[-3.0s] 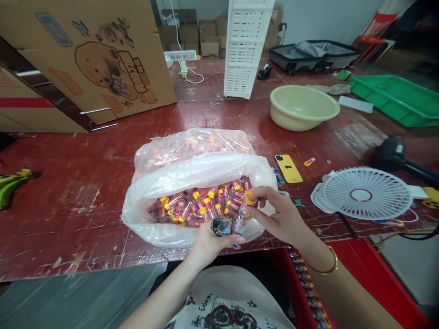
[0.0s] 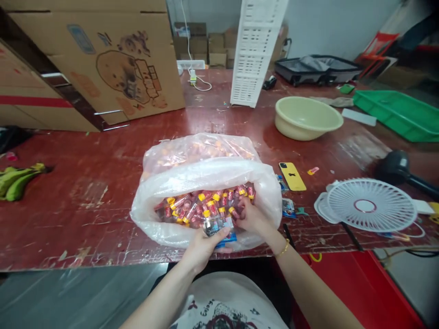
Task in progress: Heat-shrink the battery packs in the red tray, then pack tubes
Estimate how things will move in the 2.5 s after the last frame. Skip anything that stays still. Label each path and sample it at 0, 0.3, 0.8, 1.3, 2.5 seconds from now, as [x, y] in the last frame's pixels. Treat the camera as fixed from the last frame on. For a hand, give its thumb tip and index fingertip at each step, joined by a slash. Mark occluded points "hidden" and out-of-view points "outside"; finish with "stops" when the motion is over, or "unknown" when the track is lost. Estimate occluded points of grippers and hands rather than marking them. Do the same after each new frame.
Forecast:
left hand: [232, 229]/[231, 224] [235, 231]/[230, 230] [241, 237]/[232, 230] [238, 225]/[236, 233] [246, 240]/[239, 239]
right hand: [236, 221]/[237, 205] [243, 214]/[247, 196] [245, 212]/[248, 194] [252, 210]/[260, 201] [251, 203]/[258, 203]

